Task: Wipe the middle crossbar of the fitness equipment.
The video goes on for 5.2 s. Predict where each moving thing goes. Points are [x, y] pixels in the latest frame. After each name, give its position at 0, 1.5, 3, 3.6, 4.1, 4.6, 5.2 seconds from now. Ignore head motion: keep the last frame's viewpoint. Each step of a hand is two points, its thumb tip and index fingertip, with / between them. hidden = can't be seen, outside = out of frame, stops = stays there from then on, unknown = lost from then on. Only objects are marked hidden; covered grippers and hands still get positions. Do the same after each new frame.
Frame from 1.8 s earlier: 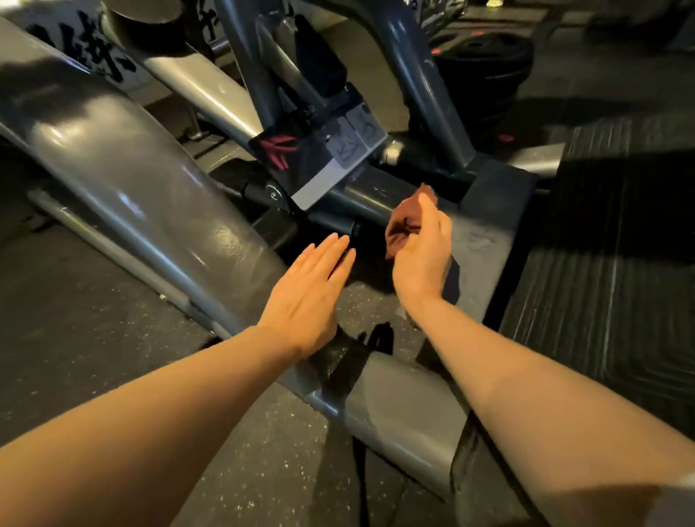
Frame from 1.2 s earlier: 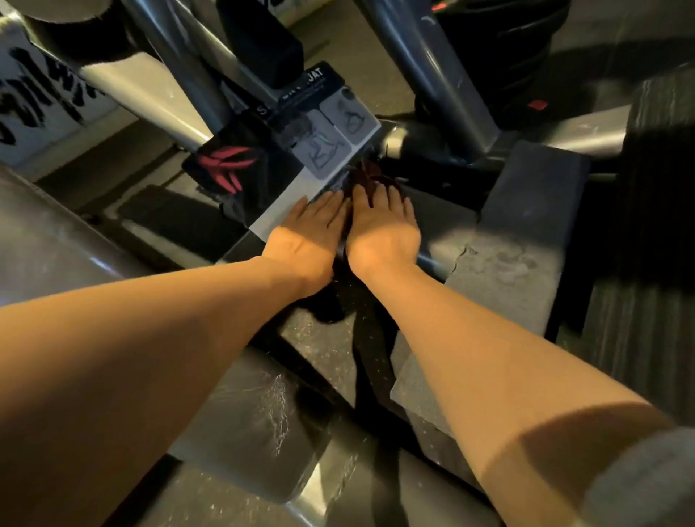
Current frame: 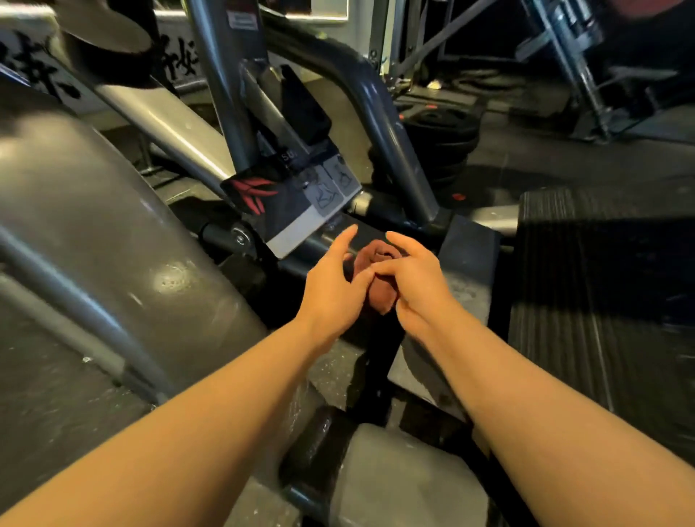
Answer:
reddish-brown cleaning cloth: [377, 274] [282, 366] [234, 353] [242, 356] [138, 245] [112, 189] [6, 59]
left hand: [372, 268]/[356, 225] [247, 311]/[258, 346] [174, 464]/[172, 379] [133, 400]/[132, 330] [74, 334]/[4, 257] [24, 276]/outside outside
right hand: [373, 268]/[381, 235] [295, 321]/[310, 275] [202, 389]/[205, 336] [202, 387]/[197, 337] [96, 279]/[90, 223] [62, 220]/[63, 168] outside

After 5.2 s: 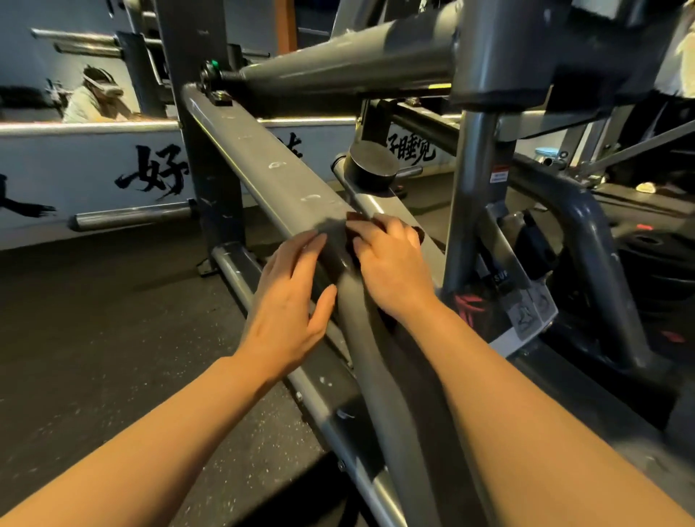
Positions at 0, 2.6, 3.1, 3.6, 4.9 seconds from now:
reddish-brown cleaning cloth: [382, 226] [638, 55] [606, 37] [687, 52] [665, 72]
left hand: [336, 289]/[325, 236] [544, 83]/[547, 61] [552, 70]/[523, 65] [592, 72]/[635, 34] [595, 73]/[645, 37]
right hand: [359, 232]/[347, 217] [597, 40]/[608, 28] [593, 52]/outside [660, 69]/outside [659, 73]/[671, 55]

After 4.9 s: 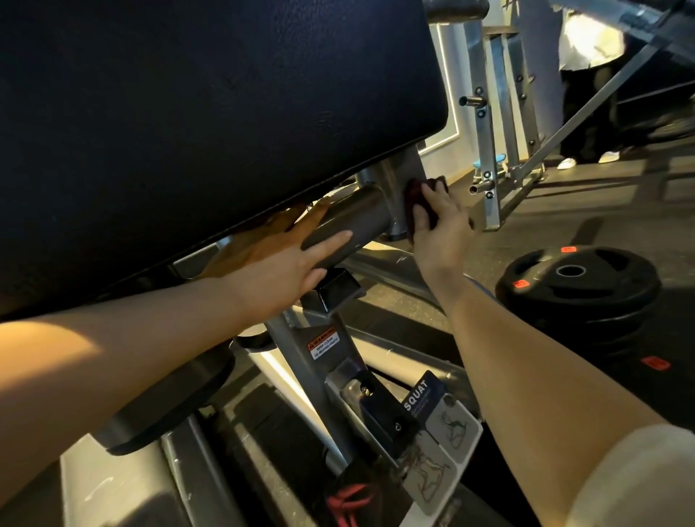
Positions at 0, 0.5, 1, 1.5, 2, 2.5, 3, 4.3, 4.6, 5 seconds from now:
reddish-brown cleaning cloth: [425, 202] [415, 202] [324, 248] [315, 251] [356, 239] [218, 322] [1, 380] outside outside outside
left hand: [327, 262]/[356, 216] [327, 260]/[354, 214] [259, 318]/[287, 252] [215, 368]/[230, 327] [255, 345]/[277, 281] [111, 453]/[144, 403] [20, 453]/outside outside outside outside
right hand: [416, 208]/[423, 184] [409, 220]/[413, 179] [327, 265]/[321, 215] [329, 253]/[333, 203] [348, 261]/[357, 212] [215, 364]/[208, 285] [18, 415]/outside outside outside outside

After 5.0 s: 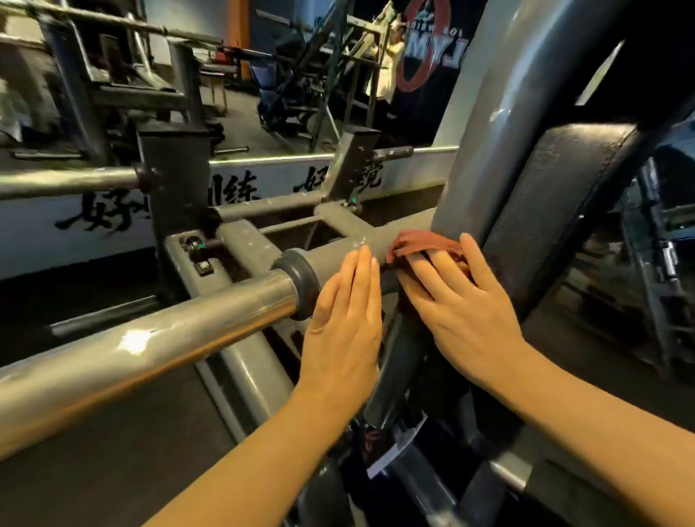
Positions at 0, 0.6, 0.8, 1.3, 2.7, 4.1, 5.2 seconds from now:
reddish-brown cleaning cloth: [425, 250] [424, 236] [466, 160] [449, 188] [489, 101] [343, 246] [349, 251]
left hand: [358, 335]/[360, 259] [355, 274]/[362, 201] [356, 273]/[361, 203] [362, 287]/[369, 207] [426, 193]/[430, 149] [325, 263]/[318, 223] [324, 265]/[316, 219]
right hand: [431, 279]/[417, 251] [453, 270]/[422, 244] [476, 202]/[454, 168] [478, 222]/[440, 200] [515, 117]/[483, 100] [333, 275]/[332, 228] [335, 261]/[350, 238]

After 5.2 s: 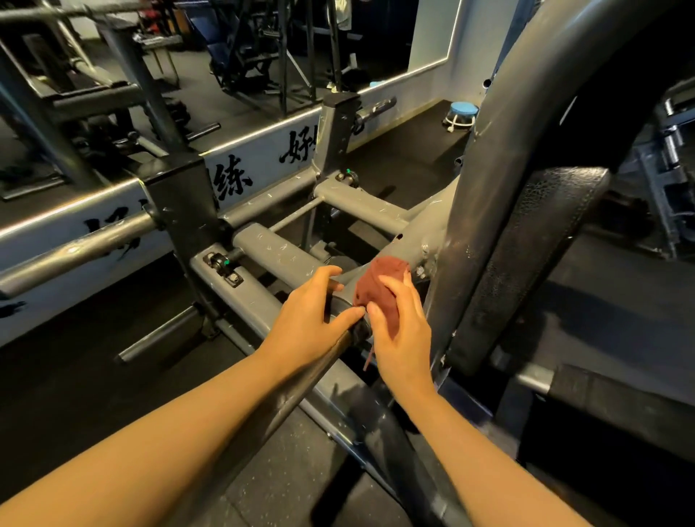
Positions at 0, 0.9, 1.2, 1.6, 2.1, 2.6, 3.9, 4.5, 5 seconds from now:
reddish-brown cleaning cloth: [381, 288] [253, 418] [314, 350] [272, 401] outside outside [217, 454] [307, 361] [258, 404]
left hand: [365, 306]/[345, 263] [242, 475]/[212, 431] [242, 469]/[210, 431] [225, 513]/[194, 453] outside outside outside outside/[206, 478] outside/[188, 493]
right hand: [373, 301]/[379, 275] [265, 463]/[244, 412] [329, 372]/[308, 340] [283, 428]/[255, 388] outside outside [235, 494]/[199, 441] [305, 396]/[299, 338] [239, 426]/[233, 369]

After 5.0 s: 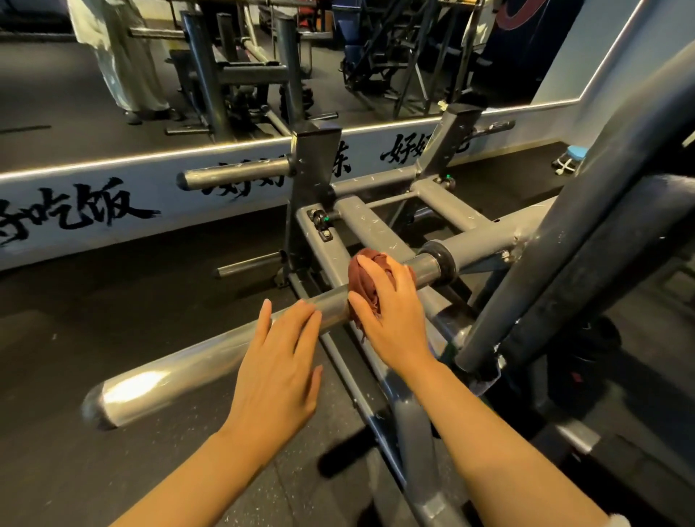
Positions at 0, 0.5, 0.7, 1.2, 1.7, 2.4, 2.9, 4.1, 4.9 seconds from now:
reddish-brown cleaning cloth: [369, 283] [177, 364] [76, 401] [161, 379] [401, 283] [566, 204] [529, 264] [676, 76] [567, 123]
left hand: [314, 381]/[314, 315] [138, 454]/[116, 391] [75, 469]/[53, 421] [123, 432]/[118, 390] [299, 353]/[330, 313] [523, 237]/[537, 195] [498, 270]/[535, 232] [563, 130]/[576, 117] [554, 114]/[560, 106]
right hand: [352, 292]/[361, 253] [152, 401]/[157, 336] [55, 459]/[21, 399] [186, 414]/[114, 380] [386, 312]/[384, 262] [567, 233]/[561, 207] [531, 274]/[530, 262] [649, 93]/[662, 60] [554, 149]/[580, 83]

